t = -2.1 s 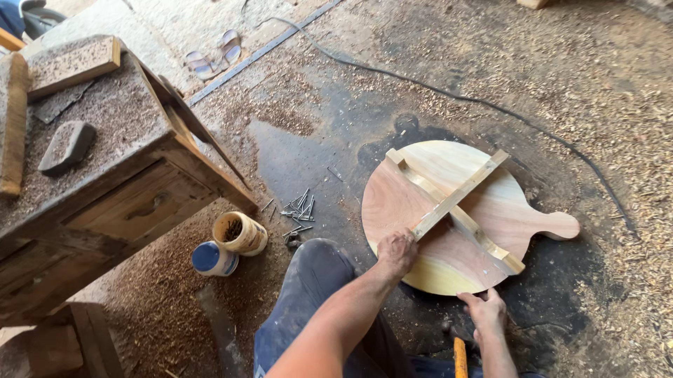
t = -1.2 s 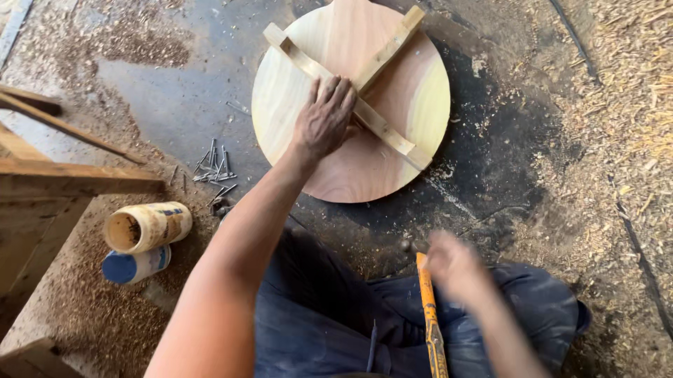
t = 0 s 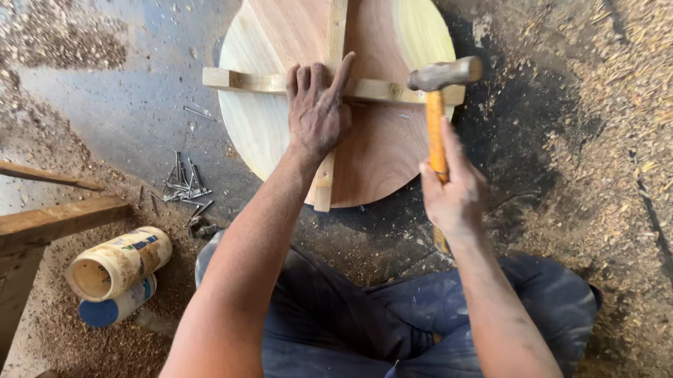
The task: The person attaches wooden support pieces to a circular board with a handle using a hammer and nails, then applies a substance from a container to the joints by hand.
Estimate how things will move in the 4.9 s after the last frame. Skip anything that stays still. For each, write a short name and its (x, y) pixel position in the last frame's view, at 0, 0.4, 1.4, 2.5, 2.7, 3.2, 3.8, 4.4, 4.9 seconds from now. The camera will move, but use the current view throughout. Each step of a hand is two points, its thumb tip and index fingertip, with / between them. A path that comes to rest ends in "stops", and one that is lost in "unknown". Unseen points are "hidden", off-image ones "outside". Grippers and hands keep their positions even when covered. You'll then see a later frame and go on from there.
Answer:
round wooden board with handle and cross supports: (336, 92) (338, 90) (326, 84) (330, 96) (326, 96) (326, 111) (321, 130) (316, 128) (339, 283)
hammer with orange handle: (437, 142) (453, 131) (442, 115) (421, 148) (458, 190) (586, 350) (557, 339) (541, 335) (541, 335)
left hand: (333, 104)/(344, 55) (339, 100)/(345, 63) (339, 113)/(340, 77) (337, 104)/(340, 71) (332, 104)/(337, 66) (328, 171)/(322, 128) (326, 217)/(309, 189) (317, 189)/(313, 186) (342, 205)/(338, 192)
right hand: (422, 164)/(449, 119) (439, 152)/(470, 109) (434, 136)/(456, 88) (418, 159)/(429, 113) (450, 205)/(466, 155) (567, 342)/(591, 319) (530, 338)/(562, 321) (570, 320)/(640, 311) (370, 332)/(414, 318)

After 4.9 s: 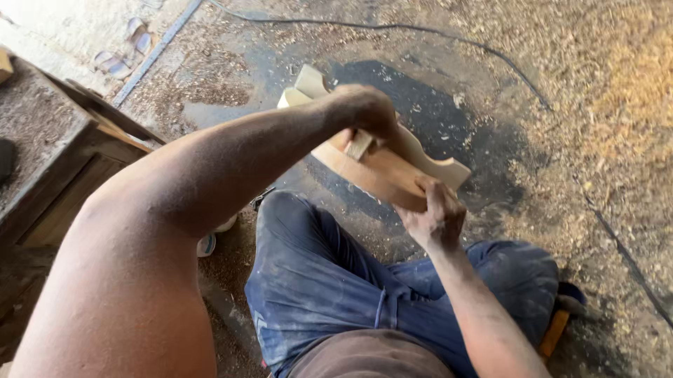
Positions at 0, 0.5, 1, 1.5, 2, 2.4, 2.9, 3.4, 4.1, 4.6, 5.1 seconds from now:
round wooden board with handle and cross supports: (373, 155) (389, 108) (399, 76) (397, 70) (401, 73) (401, 77) (406, 93) (421, 99) (399, 107) (385, 103) (384, 107)
left hand: (380, 98)/(378, 100) (370, 53)/(352, 51) (390, 30)/(384, 29) (390, 31)/(382, 35) (384, 38)/(373, 47) (378, 43)/(371, 53) (397, 50)/(385, 58) (418, 61)/(406, 72) (370, 125)/(368, 69) (382, 143)/(384, 81) (382, 148)/(386, 88)
right hand: (390, 200)/(418, 181) (393, 164)/(426, 149) (447, 110)/(433, 112) (468, 88)/(439, 73) (471, 83)/(439, 79) (435, 146)/(411, 112) (484, 239)/(459, 211) (466, 127)/(442, 125) (433, 122)/(399, 115) (447, 124)/(425, 105) (441, 144)/(415, 120)

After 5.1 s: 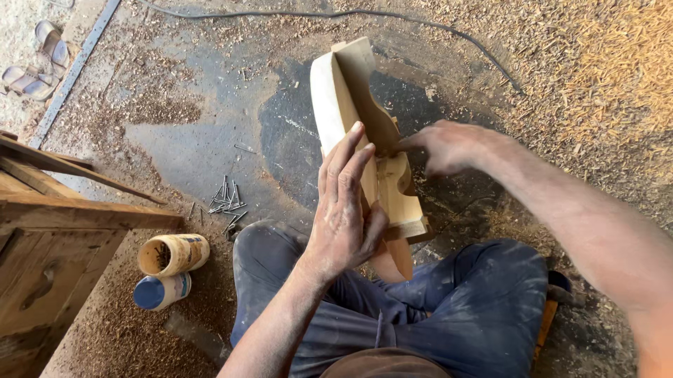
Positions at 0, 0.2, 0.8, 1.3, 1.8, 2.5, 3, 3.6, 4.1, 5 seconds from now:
round wooden board with handle and cross supports: (366, 163) (364, 165) (365, 168) (374, 174) (380, 177) (386, 178) (382, 170) (405, 168) (403, 169) (465, 156)
left hand: (368, 205)/(368, 146) (368, 206)/(370, 149) (376, 217)/(371, 157) (382, 217)/(385, 153) (387, 224)/(400, 166) (389, 229)/(404, 171) (376, 217)/(395, 160) (401, 221)/(424, 163) (398, 210)/(423, 154) (403, 147)/(412, 123)
right hand: (428, 176)/(396, 150) (436, 161)/(421, 129) (370, 116)/(352, 54) (405, 101)/(392, 83) (402, 164)/(405, 157) (414, 202)/(401, 168) (421, 215)/(424, 165) (421, 200)/(401, 161) (442, 262)/(414, 244) (481, 209)/(504, 195)

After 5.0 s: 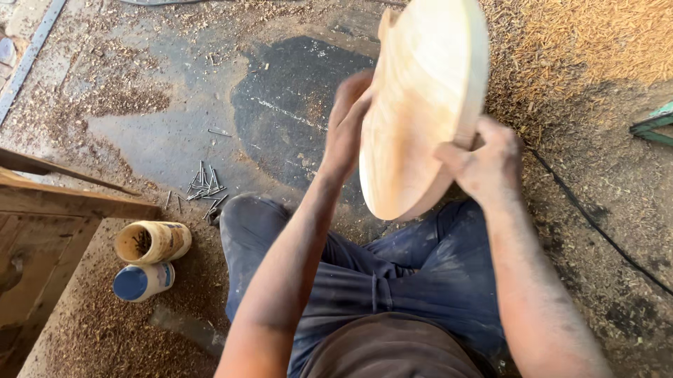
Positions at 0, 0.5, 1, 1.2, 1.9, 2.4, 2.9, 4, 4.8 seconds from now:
round wooden board with handle and cross supports: (423, 107) (446, 133) (351, 122) (324, 114) (348, 88) stops
left hand: (367, 98)/(373, 78) (355, 158)/(356, 176) (279, 166)/(290, 181) (274, 172)/(281, 189) (336, 93)/(309, 67) (359, 115)/(336, 89) (348, 55)/(319, 38) (397, 147)/(376, 112) (357, 150)/(353, 118)
right hand: (441, 149)/(460, 135) (488, 171)/(499, 155) (412, 132)/(416, 128) (388, 120)/(397, 108) (359, 78)/(384, 40) (372, 92)/(392, 60) (509, 185)/(534, 172) (490, 187)/(503, 184) (481, 169)/(493, 162)

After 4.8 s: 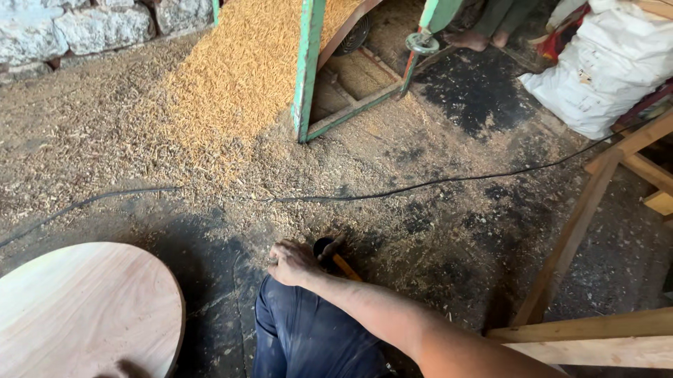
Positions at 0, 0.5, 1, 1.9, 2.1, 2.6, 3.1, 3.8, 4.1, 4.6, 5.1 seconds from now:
round wooden board with handle and cross supports: (79, 323) (79, 323) (79, 323) (79, 323) (79, 323) (79, 323) (79, 323) (79, 323) (79, 323) (79, 323) (126, 331)
left hand: (163, 360)/(131, 339) (162, 360)/(133, 342) (142, 366)/(116, 350) (158, 369)/(142, 340) (157, 375)/(139, 340) (157, 368)/(140, 342) (187, 362)/(156, 353) outside outside outside outside
right hand: (270, 270)/(274, 256) (271, 272)/(273, 255) (273, 271)/(274, 261) (283, 267)/(287, 257) (284, 267)/(287, 258) (286, 267)/(289, 258) (288, 265)/(292, 256) (285, 273)/(289, 263) (287, 271)/(290, 261) (222, 304)/(210, 278) (173, 332)/(162, 289)

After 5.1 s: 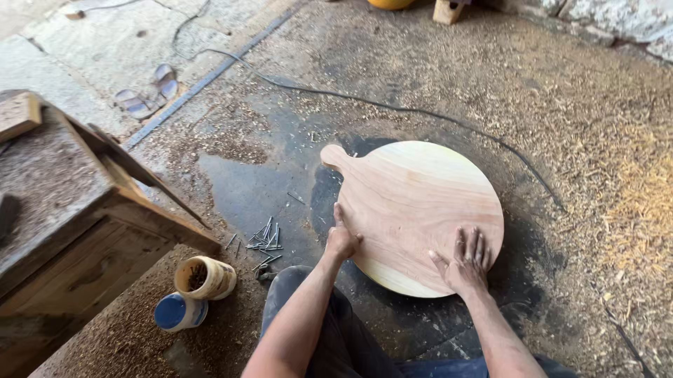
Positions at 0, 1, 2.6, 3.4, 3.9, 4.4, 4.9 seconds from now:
round wooden board with handle and cross supports: (420, 218) (426, 194) stops
left hand: (359, 237)/(331, 204) (400, 242)/(401, 180) (385, 222)/(385, 201) (396, 225)/(404, 204) (359, 181)/(353, 158) (457, 275)/(460, 239) (399, 210)/(376, 169)
right hand: (432, 254)/(462, 226) (423, 200)/(442, 172) unknown

